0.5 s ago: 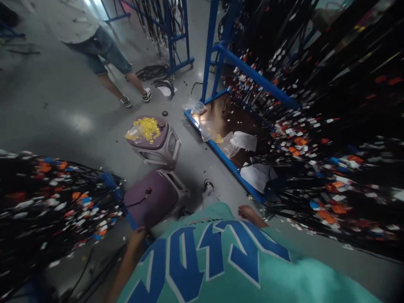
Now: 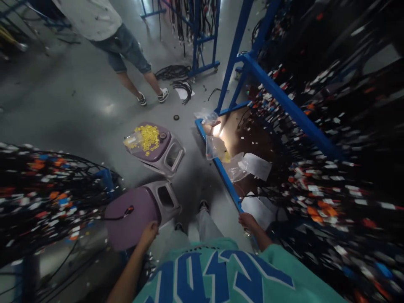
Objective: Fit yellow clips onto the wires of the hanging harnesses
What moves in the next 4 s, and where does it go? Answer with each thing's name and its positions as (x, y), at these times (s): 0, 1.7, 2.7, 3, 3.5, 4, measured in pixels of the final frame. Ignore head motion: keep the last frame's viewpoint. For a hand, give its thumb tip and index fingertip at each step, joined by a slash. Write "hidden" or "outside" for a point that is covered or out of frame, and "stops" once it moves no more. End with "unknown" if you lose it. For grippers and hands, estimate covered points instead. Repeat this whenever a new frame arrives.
small bunch of yellow clips: hidden hidden (191, 190) (180, 189) (160, 177) (173, 153)
right hand: (238, 212)/(238, 215) (211, 183)/(211, 183) (188, 187)/(191, 189) (176, 186)/(178, 188) (158, 172)/(160, 175) (171, 149)/(174, 152)

